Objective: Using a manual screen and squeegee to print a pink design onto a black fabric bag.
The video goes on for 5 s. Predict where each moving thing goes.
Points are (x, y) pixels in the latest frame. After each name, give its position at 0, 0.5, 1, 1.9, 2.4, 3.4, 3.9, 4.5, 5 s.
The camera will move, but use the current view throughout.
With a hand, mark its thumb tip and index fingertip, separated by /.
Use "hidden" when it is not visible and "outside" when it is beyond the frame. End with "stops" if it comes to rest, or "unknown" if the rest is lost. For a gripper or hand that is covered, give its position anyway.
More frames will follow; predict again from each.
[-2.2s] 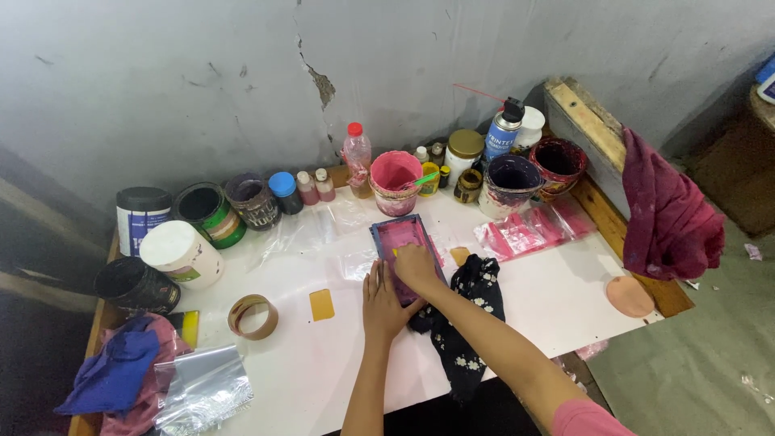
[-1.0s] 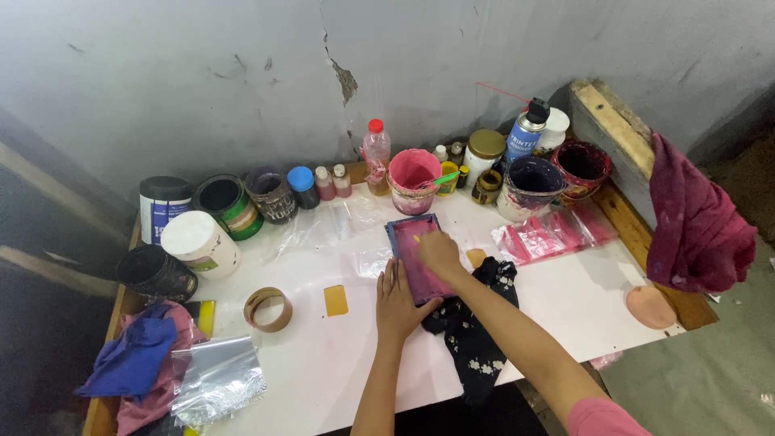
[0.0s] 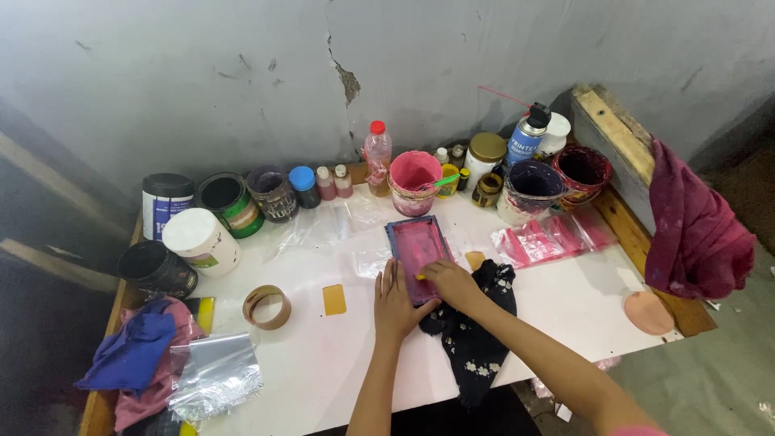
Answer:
small yellow squeegee: (421, 276) (420, 230) (426, 261) (431, 249) (424, 247) (410, 246) (420, 280) (405, 231) (409, 243)
right hand: (427, 277)/(421, 274) (420, 228)/(412, 232) (431, 260)/(425, 262) (429, 255)/(438, 258) (420, 252)/(433, 254) (417, 248)/(413, 248) (425, 283)/(419, 277) (407, 232)/(404, 235) (410, 243)/(404, 241)

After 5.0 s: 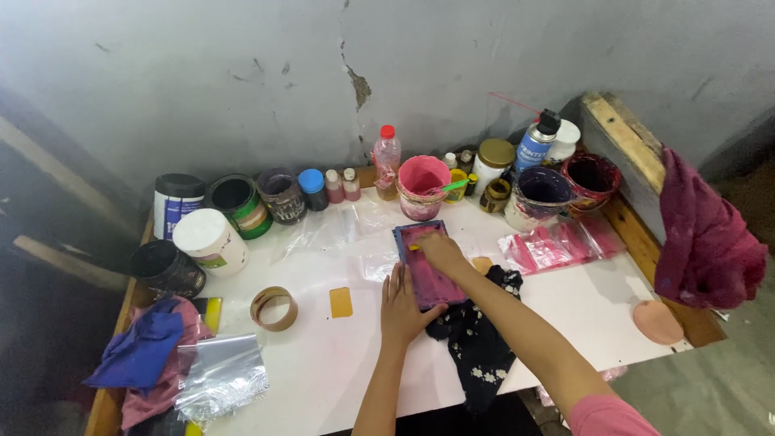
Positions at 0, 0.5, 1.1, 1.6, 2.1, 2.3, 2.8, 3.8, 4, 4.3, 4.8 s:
small yellow squeegee: (415, 247) (423, 275) (426, 288) (425, 287) (428, 247) (420, 234) (431, 266) (431, 276) (432, 245) (417, 246) (419, 245)
right hand: (416, 248)/(410, 246) (425, 276)/(419, 275) (430, 289)/(424, 290) (429, 290)/(424, 291) (432, 250)/(426, 253) (424, 236)/(417, 237) (437, 266)/(428, 266) (435, 281)/(439, 280) (430, 250)/(442, 253) (414, 250)/(423, 250) (417, 248)/(423, 250)

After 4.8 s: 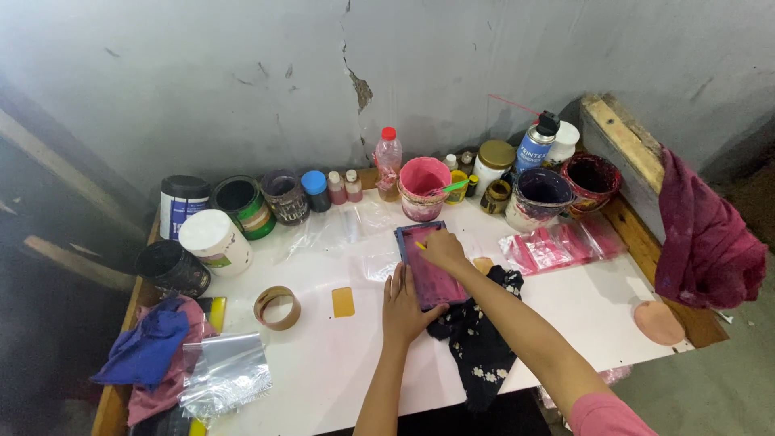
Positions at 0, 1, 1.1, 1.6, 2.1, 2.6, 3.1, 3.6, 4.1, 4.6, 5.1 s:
small yellow squeegee: (421, 246) (429, 279) (427, 250) (419, 254) (424, 247) (434, 269) (436, 286) (435, 267) (415, 254) (427, 242) (422, 245)
left hand: (451, 306)/(409, 269) (451, 307)/(410, 269) (451, 306)/(409, 269) (451, 306)/(410, 268) (452, 307)/(410, 268) (451, 308)/(410, 268) (418, 277)/(406, 257) (410, 268)/(404, 250) stops
right hand: (419, 249)/(425, 251) (432, 283)/(424, 284) (433, 256)/(425, 258) (425, 252)/(416, 254) (428, 246)/(421, 250) (440, 267)/(429, 266) (443, 284)/(436, 287) (436, 275)/(435, 274) (417, 257)/(423, 260) (426, 245)/(437, 248) (423, 245)/(421, 243)

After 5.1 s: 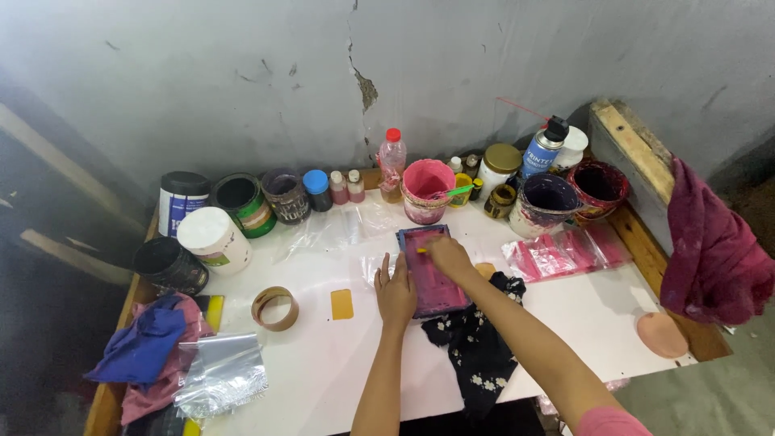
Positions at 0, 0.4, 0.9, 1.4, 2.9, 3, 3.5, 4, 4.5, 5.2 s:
small yellow squeegee: (423, 249) (428, 281) (431, 251) (433, 272) (424, 251) (422, 256) (421, 262) (430, 294) (419, 245) (428, 290)
right hand: (424, 250)/(421, 248) (431, 283)/(425, 282) (432, 253)/(427, 256) (438, 272)/(431, 272) (425, 257)/(429, 258) (425, 260)/(426, 261) (427, 263)/(421, 265) (434, 298)/(429, 295) (420, 249)/(416, 247) (428, 290)/(428, 293)

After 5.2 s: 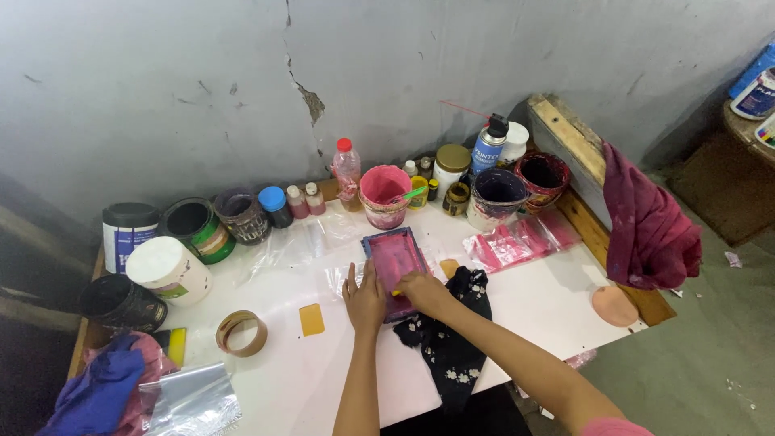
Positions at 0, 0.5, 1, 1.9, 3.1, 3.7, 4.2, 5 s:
small yellow squeegee: (397, 292) (388, 260) (383, 267) (396, 266) (394, 248) (408, 288) (390, 264) (384, 250)
right hand: (397, 292)/(398, 295) (390, 263)/(385, 263) (385, 266)/(379, 266) (405, 270)/(398, 271) (396, 249)/(390, 252) (415, 291)/(407, 289) (395, 268)/(397, 269) (390, 254)/(390, 256)

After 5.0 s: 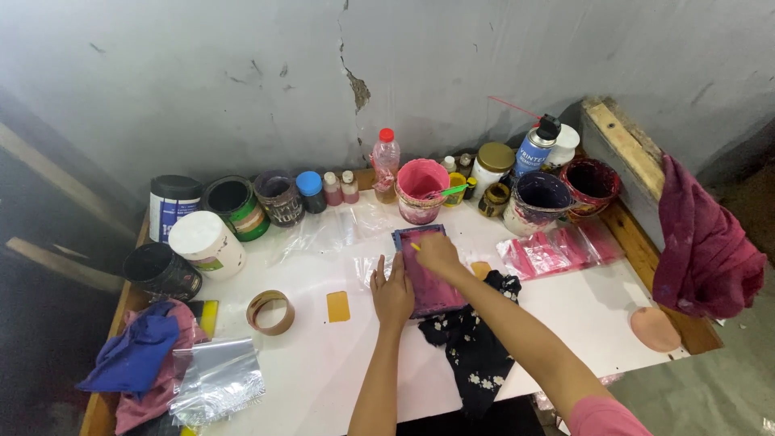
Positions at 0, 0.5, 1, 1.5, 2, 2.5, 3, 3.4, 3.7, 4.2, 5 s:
small yellow squeegee: (415, 247) (422, 264) (429, 290) (424, 251) (433, 288) (434, 287) (431, 287) (430, 254) (420, 257) (416, 273) (412, 263)
left hand: (405, 276)/(400, 254) (405, 275)/(401, 256) (404, 275)/(400, 255) (405, 275)/(401, 256) (404, 271)/(398, 254) (452, 316)/(409, 276) (449, 315)/(408, 278) stops
right hand: (421, 251)/(420, 254) (427, 262)/(419, 262) (434, 291)/(428, 295) (430, 252)/(423, 251) (440, 288)/(429, 286) (440, 287)/(429, 285) (437, 291)/(427, 287) (430, 262)/(435, 264) (417, 263)/(420, 268) (416, 279)/(418, 282) (411, 263)/(418, 268)

